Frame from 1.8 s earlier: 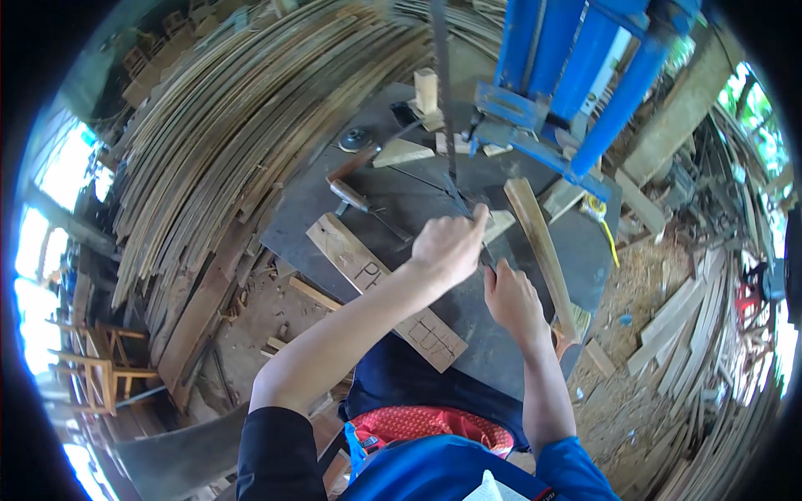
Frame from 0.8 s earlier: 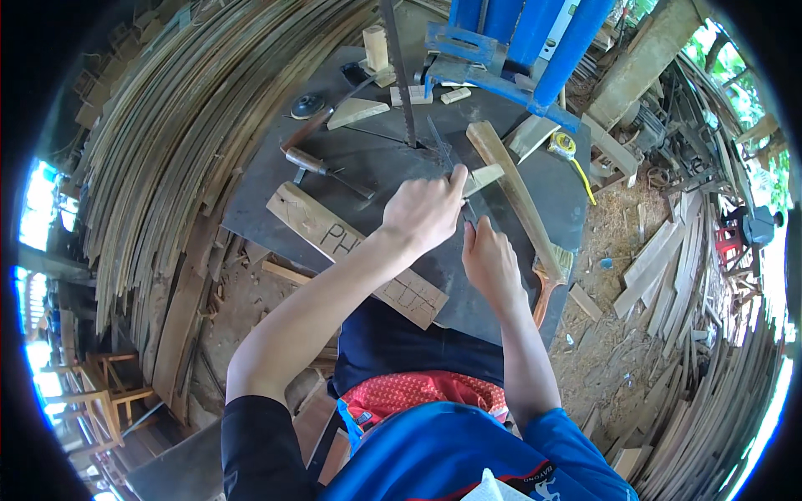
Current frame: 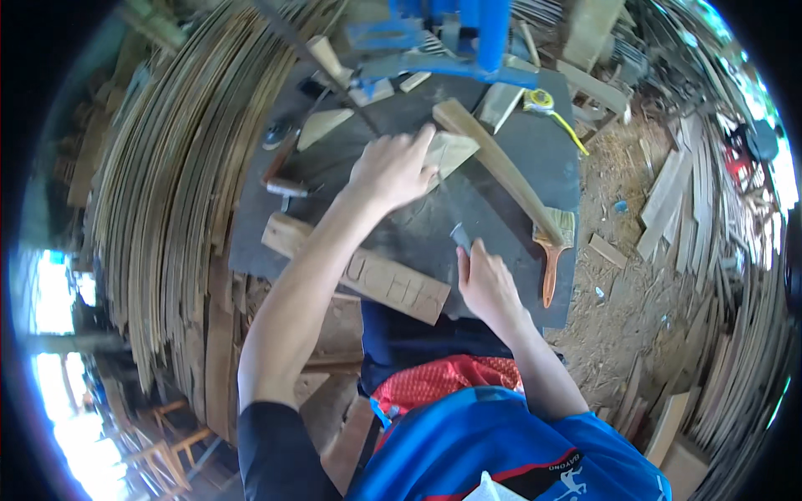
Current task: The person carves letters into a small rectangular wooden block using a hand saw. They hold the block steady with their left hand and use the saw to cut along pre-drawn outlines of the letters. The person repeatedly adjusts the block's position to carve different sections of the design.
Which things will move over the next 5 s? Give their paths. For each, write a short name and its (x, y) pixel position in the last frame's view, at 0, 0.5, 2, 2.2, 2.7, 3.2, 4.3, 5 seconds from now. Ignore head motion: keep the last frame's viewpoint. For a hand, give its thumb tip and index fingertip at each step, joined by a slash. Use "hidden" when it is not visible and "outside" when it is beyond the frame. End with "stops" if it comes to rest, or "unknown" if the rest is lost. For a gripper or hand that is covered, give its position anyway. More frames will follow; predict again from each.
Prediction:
small hand saw with thin blade and dark handle: (454, 218) (440, 178) (433, 130) (428, 129) (424, 139) (428, 145) (425, 152) (432, 172)
angular wooden block with drawn outlines: (436, 159) (438, 157) (470, 147) (465, 147) (444, 148) (431, 166) (435, 146) (431, 158)
left hand: (433, 166)/(418, 139) (431, 172)/(416, 139) (459, 173)/(454, 128) (450, 173)/(442, 122) (430, 162)/(417, 129) outside (429, 162)/(401, 138) (430, 173)/(408, 136)
right hand: (463, 251)/(475, 259) (451, 218)/(458, 219) (468, 186)/(476, 189) (463, 189)/(473, 190) (447, 184)/(462, 185) (450, 184)/(463, 187) (441, 178)/(455, 181) (445, 205)/(460, 210)

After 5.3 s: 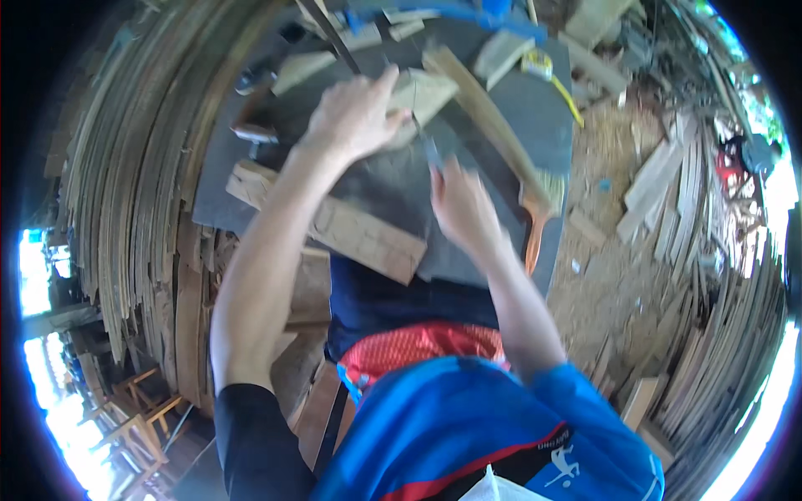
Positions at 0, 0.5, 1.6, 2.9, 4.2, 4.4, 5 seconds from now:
small hand saw with thin blade and dark handle: (420, 132) (417, 134) (413, 118) (408, 91) (412, 142) (408, 148) (387, 141)
angular wooden block with drawn outlines: (411, 103) (401, 104) (400, 92) (385, 86) (396, 127) (394, 131) (371, 135)
left hand: (407, 114)/(384, 70) (400, 101)/(372, 60) (401, 81)/(387, 40) (398, 72)/(381, 26) (410, 135)/(386, 93) (402, 145)/(373, 105) (378, 158)/(345, 113)
right hand: (430, 159)/(442, 166) (425, 179)/(436, 191) (418, 152)/(430, 162) (410, 125)/(419, 136) (421, 180)/(435, 188) (416, 191)/(432, 198) (401, 175)/(415, 185)

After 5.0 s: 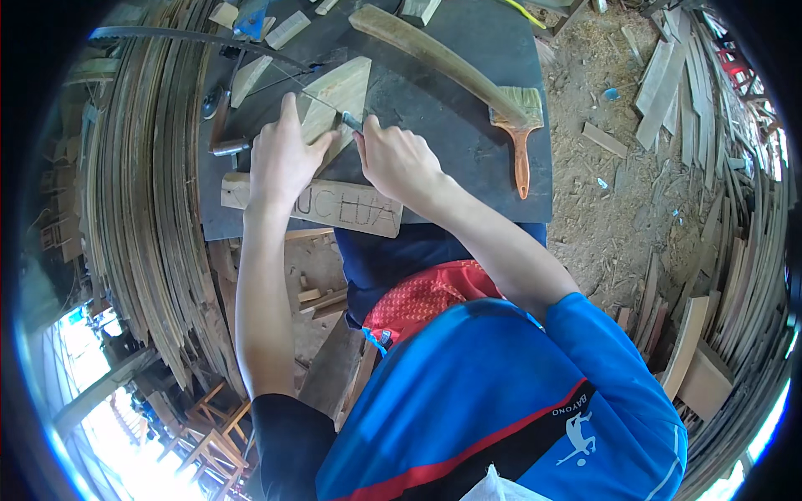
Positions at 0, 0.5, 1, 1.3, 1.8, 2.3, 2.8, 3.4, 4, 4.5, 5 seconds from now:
small hand saw with thin blade and dark handle: (335, 111) (430, 180) (441, 151) (459, 152) (450, 165) (456, 161) (451, 163) (434, 168) (419, 172) (395, 186) (388, 188)
angular wooden block with drawn outlines: (328, 110) (306, 104) (311, 105) (352, 145) (352, 179) (353, 186) (357, 193) (354, 199) (349, 191) (354, 190) (358, 189)
left hand: (332, 130)/(289, 102) (304, 111)/(262, 94) (308, 126)/(282, 107) (345, 182)/(351, 153) (348, 222)/(344, 188) (351, 229)/(348, 197) (353, 242)/(336, 197) (345, 207)/(320, 181) (320, 187)/(295, 171) (307, 163)/(287, 155) (312, 168)/(301, 162)
right hand: (359, 137)/(378, 141) (462, 212)/(480, 215) (476, 192)/(492, 200) (491, 196)/(503, 203) (484, 205)/(494, 210) (484, 202)/(496, 208) (474, 209)/(488, 204) (461, 221)/(479, 218) (454, 220)/(465, 219) (434, 226)/(448, 224) (425, 226)/(438, 220)

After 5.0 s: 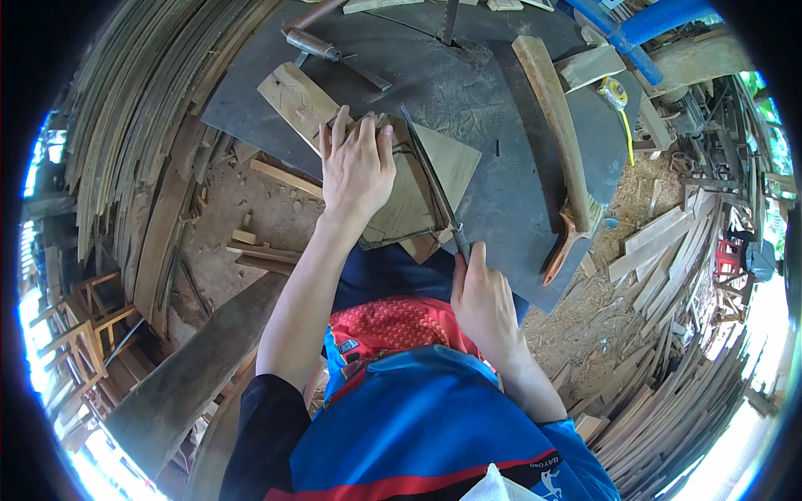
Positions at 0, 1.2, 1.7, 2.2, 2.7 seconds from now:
small hand saw with thin blade and dark handle: (445, 203) (441, 227) (437, 201) (440, 183) (443, 183)
left hand: (386, 130)/(372, 114) (390, 128)/(374, 116) (390, 132)/(383, 112) (410, 127)/(373, 107) (426, 133)/(377, 109)
right hand: (458, 260)/(473, 262) (453, 286)/(466, 287) (449, 256)/(462, 255) (460, 236)/(470, 233) (446, 241)/(470, 234)

